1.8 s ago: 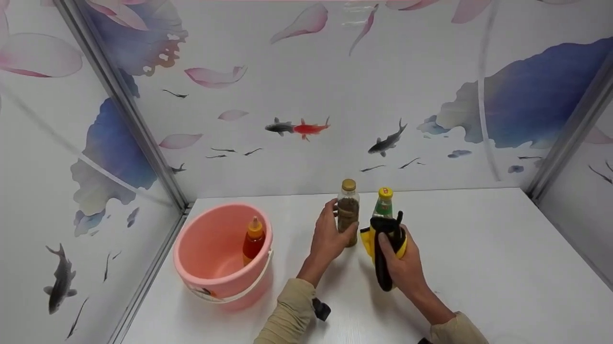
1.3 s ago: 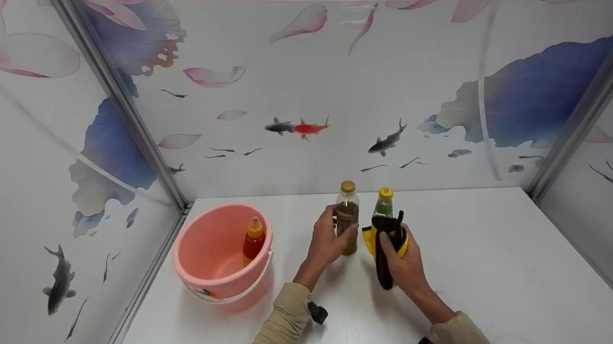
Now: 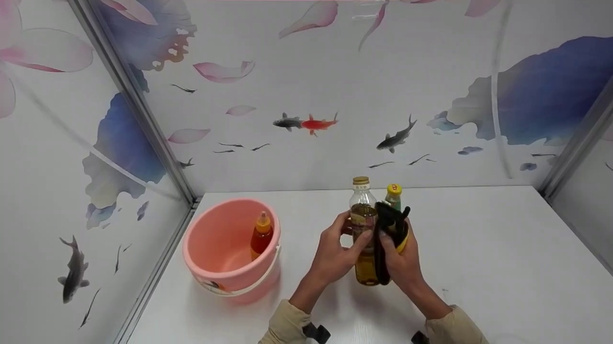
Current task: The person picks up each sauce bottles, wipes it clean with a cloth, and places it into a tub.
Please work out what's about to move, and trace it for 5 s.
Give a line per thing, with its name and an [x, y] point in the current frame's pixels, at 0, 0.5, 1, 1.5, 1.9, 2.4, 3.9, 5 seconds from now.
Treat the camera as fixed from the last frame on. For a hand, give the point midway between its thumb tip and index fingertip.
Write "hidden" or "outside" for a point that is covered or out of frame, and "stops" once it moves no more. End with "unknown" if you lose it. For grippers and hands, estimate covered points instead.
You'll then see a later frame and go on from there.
clear oil bottle with gold cap: [364, 230] [368, 234] [374, 240] [367, 232] [365, 230] [372, 235] [365, 226] [371, 235]
left hand: [369, 222] [375, 226] [381, 232] [372, 223] [369, 223] [375, 228] [367, 222] [375, 232]

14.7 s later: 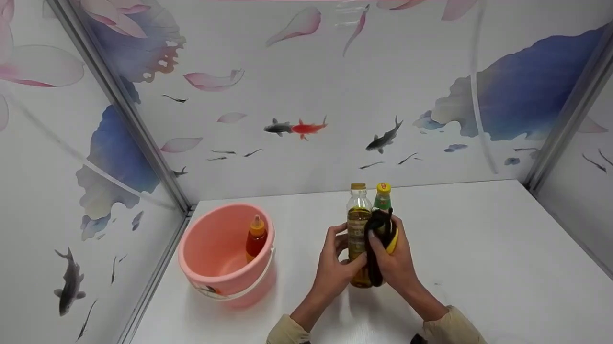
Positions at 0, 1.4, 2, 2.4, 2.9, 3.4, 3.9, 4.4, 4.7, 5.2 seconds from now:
clear oil bottle with gold cap: [358, 235] [352, 227] [354, 229] [355, 235] [355, 231] [348, 226] [353, 231] [361, 239] [359, 237] [353, 230]
left hand: [364, 237] [356, 229] [358, 231] [363, 237] [359, 234] [353, 230] [358, 234] [366, 242] [364, 240] [357, 234]

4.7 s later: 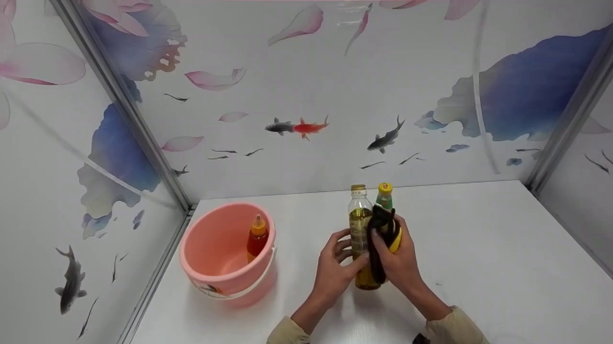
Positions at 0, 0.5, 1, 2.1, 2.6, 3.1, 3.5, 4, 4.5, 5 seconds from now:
clear oil bottle with gold cap: [360, 237] [355, 230] [351, 228] [361, 239] [356, 233] [352, 228] [358, 240] [363, 244] [361, 241] [354, 232]
black and yellow cloth: [382, 234] [378, 240] [375, 245] [383, 233] [378, 240] [375, 244] [381, 241] [385, 238] [383, 239] [377, 244]
left hand: [366, 240] [359, 234] [355, 230] [368, 240] [362, 236] [356, 231] [365, 242] [371, 244] [366, 239] [357, 232]
right hand: [379, 223] [375, 232] [372, 234] [380, 223] [376, 230] [372, 234] [378, 230] [382, 227] [380, 228] [374, 233]

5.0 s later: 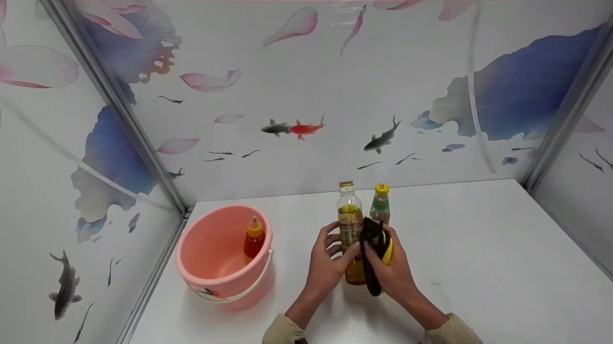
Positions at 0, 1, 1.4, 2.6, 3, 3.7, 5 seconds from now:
clear oil bottle with gold cap: [351, 233] [361, 243] [362, 244] [352, 235] [361, 246] [360, 242] [357, 241]
left hand: [354, 233] [364, 243] [368, 244] [358, 237] [367, 246] stops

